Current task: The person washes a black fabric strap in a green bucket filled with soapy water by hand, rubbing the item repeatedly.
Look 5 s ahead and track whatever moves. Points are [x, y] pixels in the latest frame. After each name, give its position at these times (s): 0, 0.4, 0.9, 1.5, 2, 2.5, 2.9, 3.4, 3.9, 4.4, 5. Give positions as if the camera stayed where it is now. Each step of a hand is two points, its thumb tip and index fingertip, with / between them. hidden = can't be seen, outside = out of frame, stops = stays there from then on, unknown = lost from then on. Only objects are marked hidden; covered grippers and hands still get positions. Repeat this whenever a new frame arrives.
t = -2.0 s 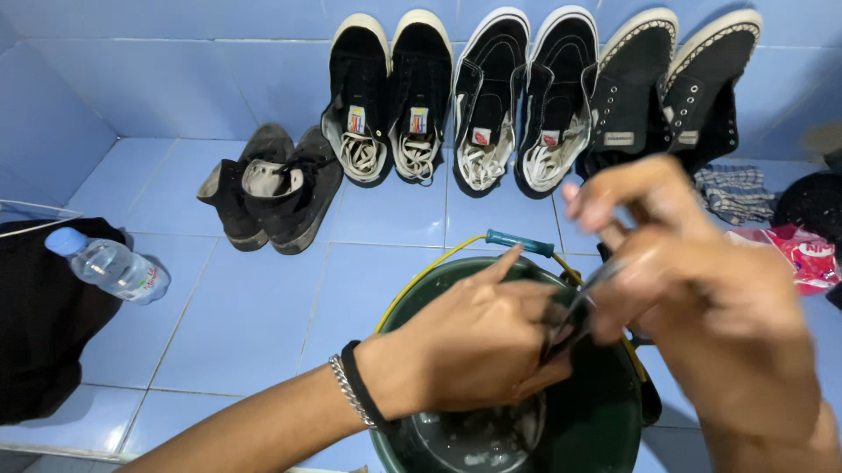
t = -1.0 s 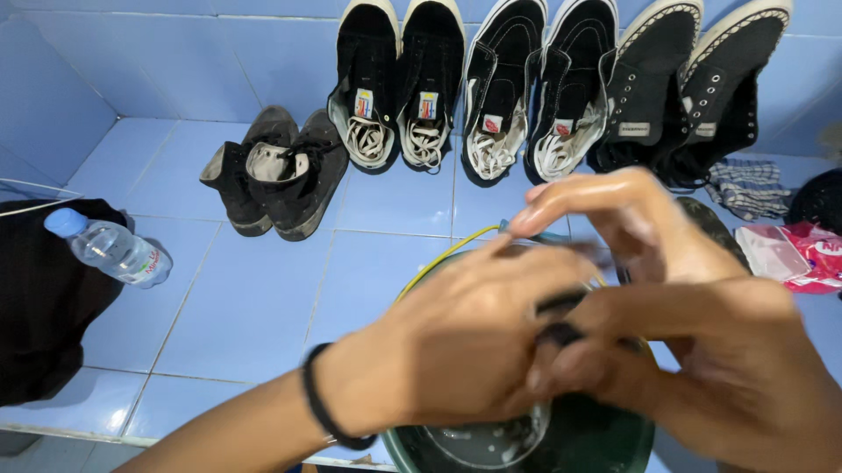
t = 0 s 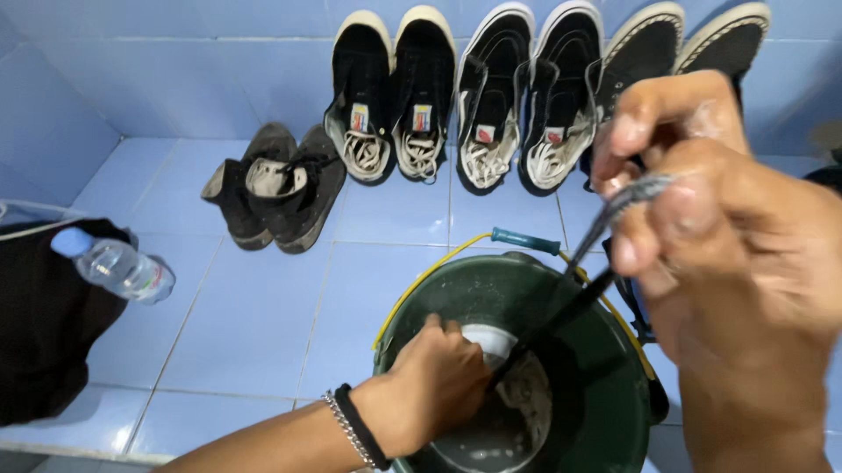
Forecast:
black fabric strap (shoelace): [575, 292] [618, 266] [572, 304] [605, 270] [631, 256] [581, 299] [561, 348] [643, 289] [650, 229] [581, 214] [613, 271]
left hand: [490, 389]/[466, 386] [492, 414]/[445, 348] [563, 359]/[523, 348] [512, 396]/[471, 398] [419, 332]/[428, 316] [597, 326]/[637, 243] [559, 392]/[536, 364] [521, 403]/[504, 408] [460, 359]/[468, 315] [600, 270]/[614, 220] [548, 375]/[512, 394]
right hand: [665, 204]/[639, 220] [716, 191]/[699, 222] [640, 262]/[621, 290] [795, 110]/[725, 110] [823, 129]/[755, 126] [568, 341]/[535, 324] [602, 298]/[560, 307] [824, 116]/[729, 194] [717, 153]/[758, 213] [590, 216]/[548, 237] [746, 105]/[694, 149]

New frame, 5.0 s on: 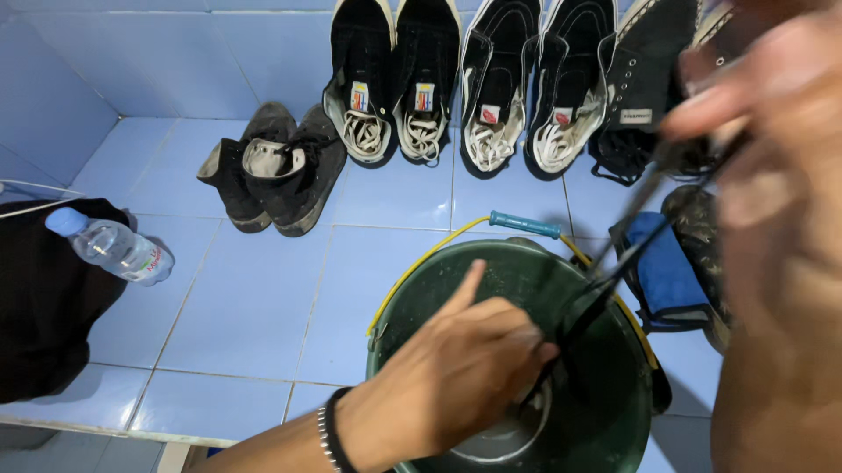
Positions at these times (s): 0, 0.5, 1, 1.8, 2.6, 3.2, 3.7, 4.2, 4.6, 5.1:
black fabric strap (shoelace): [618, 256] [534, 285] [643, 220] [588, 273] [570, 306] [555, 333] [490, 331] [504, 333] [477, 331] [505, 332]
left hand: [547, 365]/[510, 384] [594, 336]/[549, 194] [532, 361]/[492, 381] [492, 387]/[463, 403] [562, 286]/[497, 312] [537, 322]/[488, 378] [525, 278]/[426, 298] [539, 266]/[426, 297] [534, 274]/[419, 312] [537, 305]/[446, 344]
right hand: [774, 70]/[712, 123] [654, 204]/[621, 232] unknown

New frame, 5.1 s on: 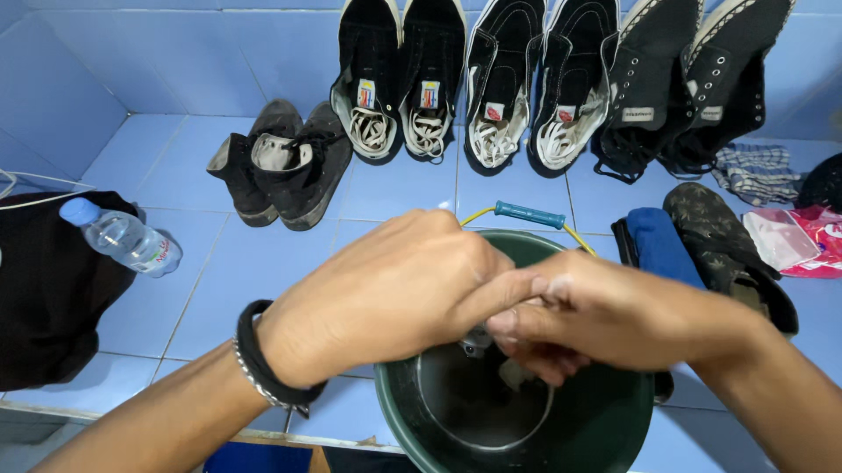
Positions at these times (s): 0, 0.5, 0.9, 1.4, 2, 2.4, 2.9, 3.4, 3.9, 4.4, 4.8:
black fabric strap (shoelace): [507, 315] [488, 307] [488, 301] [492, 295] [533, 366] [547, 328] [556, 373] [599, 327] [549, 362] [622, 321] [527, 326]
left hand: [538, 288]/[449, 327] [515, 213]/[390, 233] [523, 239]/[414, 266] [522, 252]/[434, 291] [530, 430]/[524, 277] [561, 373]/[522, 369] [503, 394]/[474, 388] [531, 392]/[501, 305] [479, 378]/[471, 366] [472, 352]/[487, 280] [540, 361]/[519, 345]
right hand: [496, 334]/[473, 357] [515, 405]/[515, 414] [531, 399]/[539, 369] [492, 332]/[504, 363] [572, 370]/[578, 354] [587, 372]/[574, 363] [619, 386]/[638, 386] [678, 325]/[693, 336] [626, 379]/[633, 359] [754, 335]/[744, 325] [536, 359]/[564, 354]

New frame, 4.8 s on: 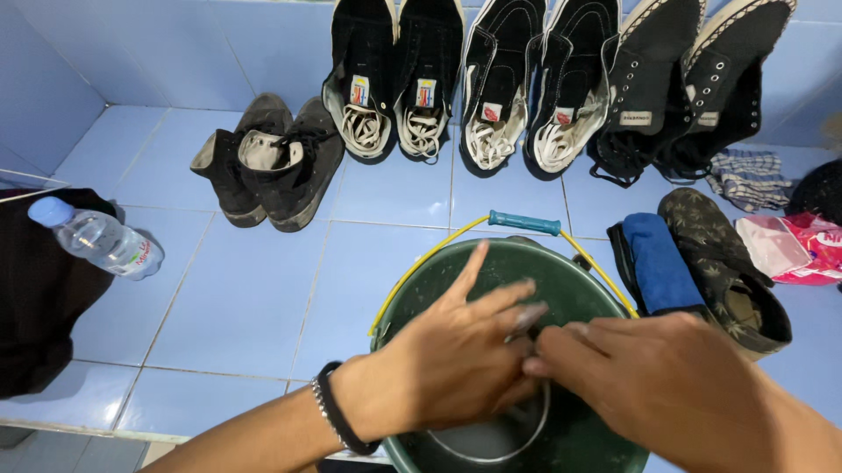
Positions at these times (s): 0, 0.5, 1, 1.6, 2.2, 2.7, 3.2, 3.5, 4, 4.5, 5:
black fabric strap (shoelace): [531, 344] [578, 352] [545, 371] [588, 386] [586, 352] [530, 272] [609, 289] [595, 295] [531, 302] [594, 307] [568, 337]
left hand: [546, 383]/[523, 363] [484, 362]/[473, 323] [532, 408]/[541, 381] [523, 440]/[540, 292] [500, 343]/[469, 351] [554, 305]/[533, 288] [517, 355]/[495, 313] [509, 385]/[512, 270] [526, 312]/[512, 325] [506, 369]/[452, 387] [582, 438]/[577, 265]
right hand: [541, 379]/[570, 374] [711, 396]/[686, 345] [559, 394]/[602, 396] [647, 406]/[645, 374] [694, 342]/[688, 335] [539, 302]/[575, 305] [715, 241]/[709, 259] [691, 259]/[681, 267] [541, 309]/[596, 325] [669, 243]/[730, 304] [601, 335]/[608, 337]

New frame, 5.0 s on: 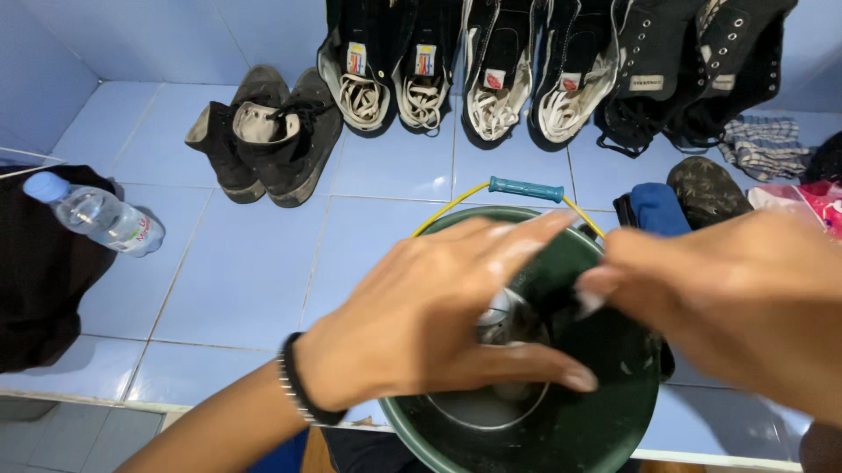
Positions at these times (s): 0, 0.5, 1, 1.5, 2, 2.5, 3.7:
black fabric strap (shoelace): [568, 302] [570, 342] [548, 334] [546, 283] [585, 321] [606, 294] [610, 267]
left hand: [578, 397]/[577, 224] [548, 369]/[511, 354] [463, 427]/[536, 266] [553, 322]/[558, 275] [498, 350]/[464, 322] [527, 358]/[543, 238] [484, 376]/[433, 366]
right hand: [602, 299]/[610, 302] [607, 361]/[657, 369] [635, 304]/[702, 328] [549, 327]/[597, 342] [705, 312]/[741, 338] [639, 273]/[703, 307] [730, 202]/[724, 225]

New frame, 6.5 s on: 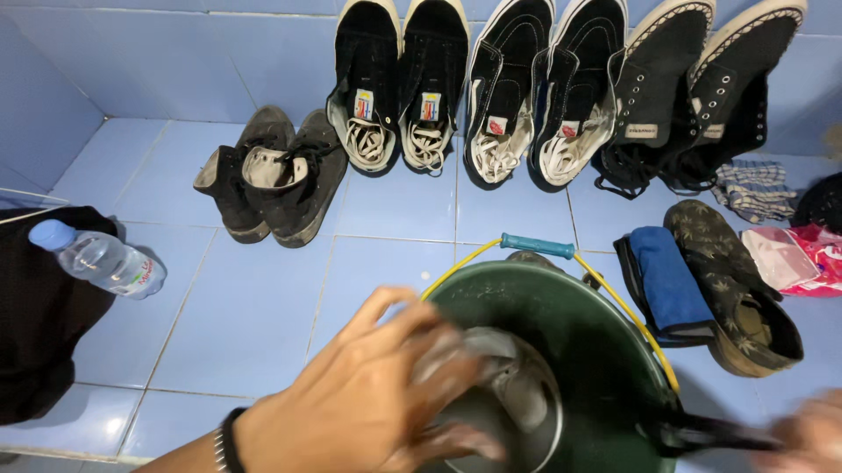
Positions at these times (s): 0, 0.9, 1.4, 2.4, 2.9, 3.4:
black fabric strap (shoelace): hidden [501, 380] [491, 389] [554, 352] [537, 401] [518, 387]
left hand: [503, 455]/[482, 373] [488, 383]/[437, 418] [486, 418]/[450, 426] [463, 421]/[470, 397] [504, 405]/[456, 413] [542, 434]/[528, 393]

